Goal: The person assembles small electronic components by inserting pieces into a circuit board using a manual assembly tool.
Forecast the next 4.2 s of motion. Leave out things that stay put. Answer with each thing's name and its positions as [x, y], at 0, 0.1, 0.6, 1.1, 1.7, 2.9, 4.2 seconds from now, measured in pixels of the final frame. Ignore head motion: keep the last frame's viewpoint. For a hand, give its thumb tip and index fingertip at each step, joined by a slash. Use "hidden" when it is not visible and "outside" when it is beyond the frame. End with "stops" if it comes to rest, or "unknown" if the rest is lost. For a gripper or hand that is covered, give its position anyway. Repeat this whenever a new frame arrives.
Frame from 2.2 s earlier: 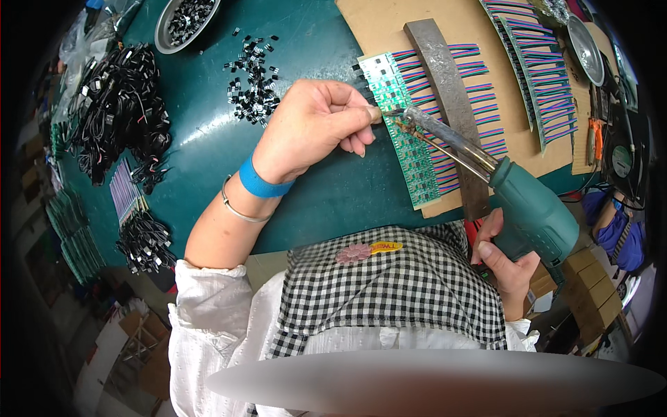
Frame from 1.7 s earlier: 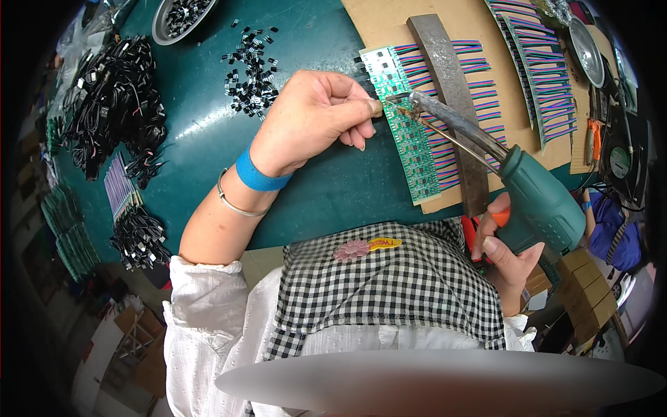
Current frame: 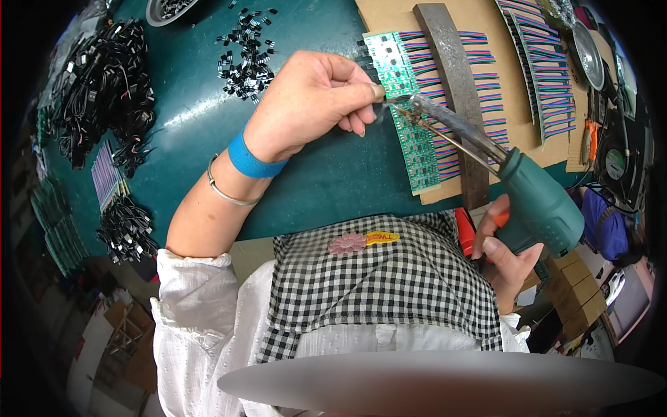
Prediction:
green soldering gun with orange trigger: [528, 191] [544, 191] [633, 207] [610, 165] [557, 154] [535, 152] [514, 158]
small black connector: hidden [382, 93] [359, 99] hidden hidden hidden hidden
right hand: [489, 234]/[504, 195] [501, 243]/[508, 192] [607, 216]/[614, 171] [582, 161]/[593, 147] [517, 184]/[542, 151] [486, 201]/[500, 175] [456, 204]/[494, 152]

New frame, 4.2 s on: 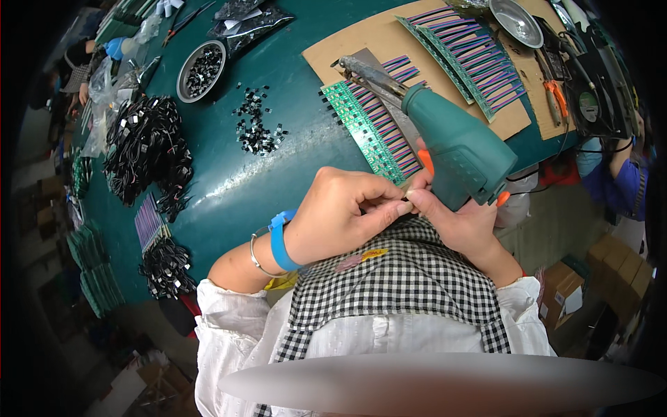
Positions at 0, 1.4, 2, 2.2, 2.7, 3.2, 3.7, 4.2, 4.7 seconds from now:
green soldering gun with orange trigger: [450, 138] [494, 167] [487, 171] [484, 173] [483, 177] [501, 168] [512, 161] [520, 158] [506, 159]
small black connector: [406, 198] [349, 136] stops
left hand: [402, 206]/[396, 199] [345, 135]/[348, 146] stops
right hand: [416, 192]/[431, 140] [464, 218]/[470, 179] [458, 225]/[462, 185] [453, 229]/[458, 190] [453, 227]/[458, 198] [466, 220]/[472, 186] [479, 217]/[477, 171] [490, 214]/[488, 163] [466, 215]/[471, 163]

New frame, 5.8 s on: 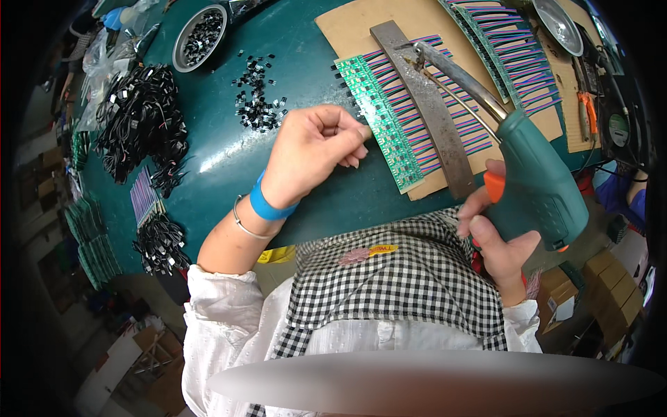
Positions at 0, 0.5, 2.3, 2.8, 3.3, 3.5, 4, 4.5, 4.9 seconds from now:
green soldering gun with orange trigger: [532, 167] [531, 189] [507, 186] [510, 194] [530, 189] [533, 187] [549, 182] [516, 175] [519, 163]
left hand: [367, 135]/[368, 140] [363, 124]/[362, 134] [363, 126]/[365, 134] [364, 125]/[365, 133] [367, 124]/[365, 133] [364, 124]/[364, 131] [278, 93]/[270, 87] [276, 99]/[267, 97] [267, 86]/[267, 80]
right hand: [471, 217]/[489, 157] [488, 237]/[499, 182] [471, 231]/[483, 207] [469, 235]/[483, 211] [487, 240]/[493, 190] [490, 239]/[495, 187] [506, 235]/[513, 177] [489, 227]/[503, 175] [484, 228]/[492, 172]

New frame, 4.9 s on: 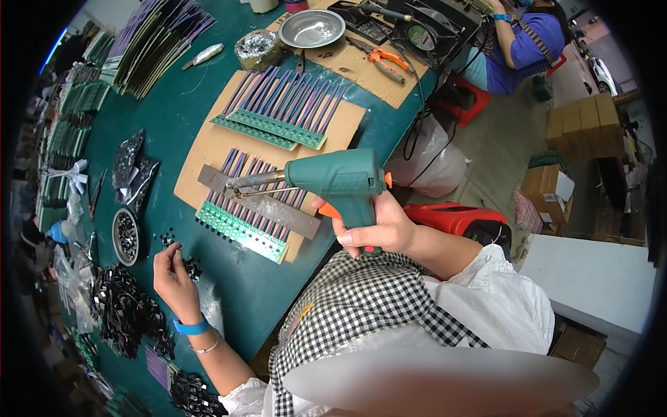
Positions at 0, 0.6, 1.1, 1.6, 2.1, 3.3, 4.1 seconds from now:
green soldering gun with orange trigger: [333, 177] [307, 201] [306, 207] [338, 184] [363, 198] [357, 202] [362, 192]
small black connector: hidden hidden [320, 271] [258, 239] [258, 239] [261, 237] hidden
left hand: [178, 254]/[176, 250] [308, 297]/[307, 282] [301, 287]/[293, 281] [244, 246]/[249, 250] stops
right hand: [347, 242]/[322, 203] [314, 272]/[291, 229] [314, 268]/[287, 224] [333, 248]/[323, 199] [367, 257]/[343, 220] [365, 257]/[346, 230] [362, 249]/[358, 217]

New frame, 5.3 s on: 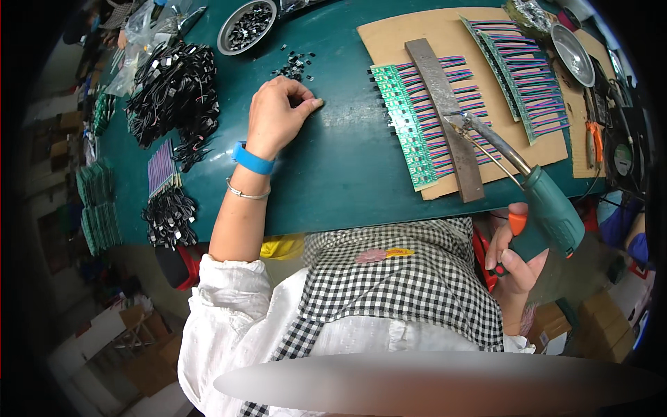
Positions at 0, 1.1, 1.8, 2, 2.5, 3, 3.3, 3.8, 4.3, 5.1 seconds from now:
green soldering gun with orange trigger: [548, 203] [506, 173] [497, 146] [489, 145] [477, 146] [449, 171] [487, 181] [538, 216] [527, 219] [522, 216]
small black connector: hidden hidden [436, 171] [440, 187] [440, 198] [427, 215] [416, 187] [398, 147] stops
left hand: [319, 104]/[309, 100] [331, 101]/[332, 93] [422, 179]/[433, 174] [422, 185]/[434, 186] [430, 199]/[440, 206] [414, 214]/[413, 207] [405, 199]/[404, 202] [394, 144]/[391, 151] stops
right hand: [507, 250]/[517, 200] [475, 233]/[489, 178] [456, 202]/[470, 163] [448, 201]/[463, 185] [446, 200]/[457, 190] [441, 222]/[453, 201] [456, 224]/[471, 195] [499, 261]/[514, 210] [488, 267]/[494, 219] [486, 259]/[494, 220]

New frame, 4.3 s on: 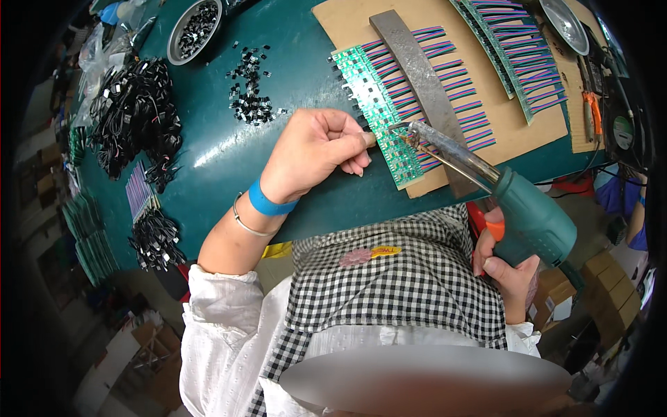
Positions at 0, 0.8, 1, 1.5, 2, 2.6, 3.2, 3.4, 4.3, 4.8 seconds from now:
green soldering gun with orange trigger: [526, 207] [520, 205] [521, 204] [523, 205] [523, 205] [522, 204] [516, 202] [518, 207] [545, 204] [548, 200]
left hand: [370, 136]/[368, 148] [372, 138]/[369, 147] [371, 136]/[370, 146] [369, 137]/[370, 145] [372, 138]/[369, 146] [370, 136]/[369, 145] [370, 136]/[371, 144] [370, 136]/[372, 144] [371, 135]/[370, 144] [283, 104]/[280, 98]
right hand: [485, 262]/[489, 208] [483, 257]/[488, 208] [481, 260]/[486, 207] [484, 258]/[490, 209] [483, 259]/[489, 209] [483, 256]/[492, 213] [475, 250]/[487, 216] [474, 253]/[490, 231] [502, 258]/[506, 199] [505, 256]/[512, 197]

